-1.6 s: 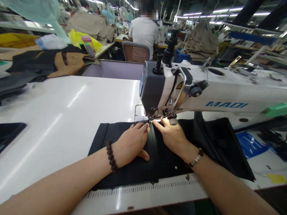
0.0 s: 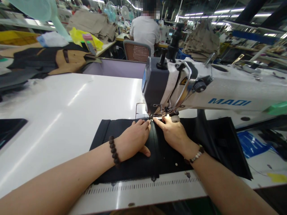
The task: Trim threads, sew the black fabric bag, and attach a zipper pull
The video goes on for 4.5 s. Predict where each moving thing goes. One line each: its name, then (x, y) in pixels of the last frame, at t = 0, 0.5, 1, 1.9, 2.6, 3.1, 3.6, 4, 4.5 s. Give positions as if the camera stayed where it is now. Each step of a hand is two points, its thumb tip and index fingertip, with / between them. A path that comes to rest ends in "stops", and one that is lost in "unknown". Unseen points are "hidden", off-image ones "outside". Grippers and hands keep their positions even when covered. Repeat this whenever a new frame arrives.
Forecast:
black fabric bag panel: (165, 152) (165, 151) (165, 151) (163, 149) (164, 148) stops

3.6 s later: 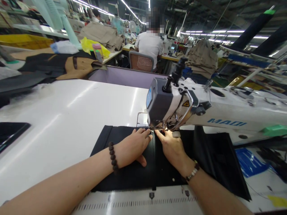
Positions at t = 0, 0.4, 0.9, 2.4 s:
right hand: (164, 137)/(155, 129) (164, 137)/(155, 129) (165, 137)/(155, 129) (172, 128)/(171, 133)

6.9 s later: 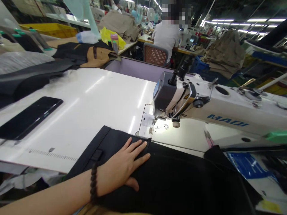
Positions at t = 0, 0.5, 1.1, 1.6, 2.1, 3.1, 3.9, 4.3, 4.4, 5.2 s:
black fabric bag panel: (164, 176) (158, 181) (156, 182) (153, 179) (153, 180) (153, 180) (153, 179) (152, 179) (152, 179) (155, 177)
pink-handled thread snips: (209, 140) (209, 140) (207, 138) (205, 139) (188, 154) (153, 149) (157, 157) (158, 158) (158, 159) (159, 155)
left hand: (139, 190)/(150, 153) (141, 153)/(146, 146) (149, 140)/(152, 141) (148, 140)/(147, 144) (149, 140)/(149, 143) (149, 142)/(150, 143) (148, 141)/(146, 140) (148, 142)/(146, 140) (147, 140)/(146, 140) (144, 141)/(144, 137)

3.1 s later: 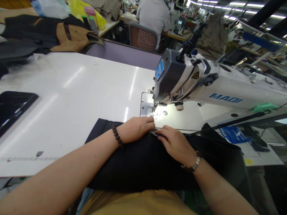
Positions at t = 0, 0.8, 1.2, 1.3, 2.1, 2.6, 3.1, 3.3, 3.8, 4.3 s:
black fabric bag panel: (161, 161) (160, 160) (159, 161) (159, 161) (161, 159) (167, 145) (165, 143) (165, 143) (164, 141) (163, 141)
pink-handled thread snips: (158, 134) (163, 141) (163, 142) (163, 142) (164, 139) (171, 118) (170, 114) (169, 114) stops
left hand: (152, 128)/(152, 130) (150, 129)/(148, 128) (150, 129)/(148, 127) (148, 128)/(148, 127) (146, 129)/(145, 125) (155, 121)/(154, 122) (154, 124)/(156, 121) (154, 125)/(154, 123) stops
right hand: (160, 136)/(154, 135) (165, 143)/(159, 138) (166, 143)/(159, 138) (166, 143)/(160, 138) (166, 140)/(161, 135) (168, 120)/(169, 118) (163, 117)/(169, 118) (160, 117)/(167, 118) stops

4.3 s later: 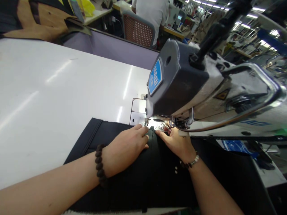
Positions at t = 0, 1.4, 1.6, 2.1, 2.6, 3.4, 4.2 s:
pink-handled thread snips: (166, 128) (168, 129) (165, 146) (164, 149) stops
right hand: (158, 130)/(164, 136) (159, 132)/(165, 133) (162, 139)/(156, 136) (165, 141)/(154, 136) (164, 141)/(154, 137) (164, 142)/(154, 136) (164, 143)/(153, 136)

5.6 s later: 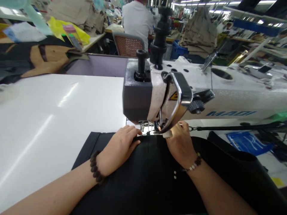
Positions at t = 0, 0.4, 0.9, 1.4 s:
black fabric bag panel: (159, 174) (156, 171) (155, 169) (159, 180)
left hand: (138, 139)/(141, 138) (143, 145)/(143, 150) (143, 148)/(141, 153) (144, 157)/(140, 162)
right hand: (166, 129)/(162, 135) (162, 132)/(156, 135) (159, 135)/(150, 133) (177, 126)/(172, 129)

